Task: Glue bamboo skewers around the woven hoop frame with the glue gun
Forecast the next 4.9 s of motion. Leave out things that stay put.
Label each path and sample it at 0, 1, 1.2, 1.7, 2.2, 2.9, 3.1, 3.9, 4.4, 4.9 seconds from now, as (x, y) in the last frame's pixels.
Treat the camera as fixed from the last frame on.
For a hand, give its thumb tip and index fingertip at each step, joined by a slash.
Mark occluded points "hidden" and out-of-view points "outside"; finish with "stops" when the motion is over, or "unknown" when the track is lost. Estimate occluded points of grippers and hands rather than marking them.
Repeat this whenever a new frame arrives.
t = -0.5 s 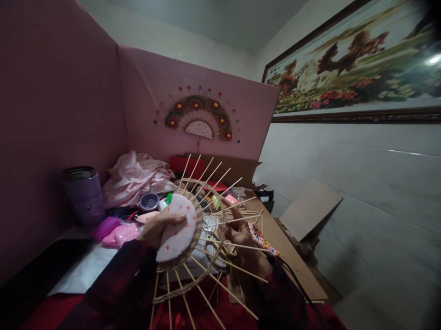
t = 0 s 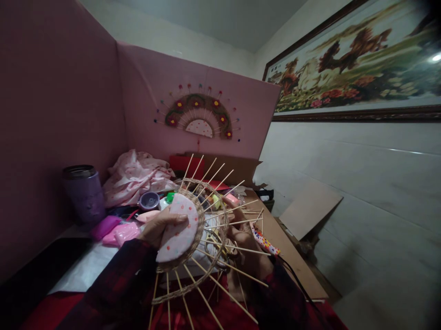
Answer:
woven fan-shaped hoop frame with bamboo skewers: (197, 233) (196, 233) (196, 232) (192, 230) (193, 227) (197, 220) (195, 220) (184, 211) (178, 208) (176, 209)
left hand: (187, 220)/(191, 215) (187, 220)/(189, 218) (187, 220)/(189, 217) (182, 213)/(187, 206) (184, 208)/(190, 206) (183, 203)/(189, 202) (184, 208)/(190, 206) (176, 204)/(179, 199) (171, 202)/(175, 197) (169, 201)/(173, 194)

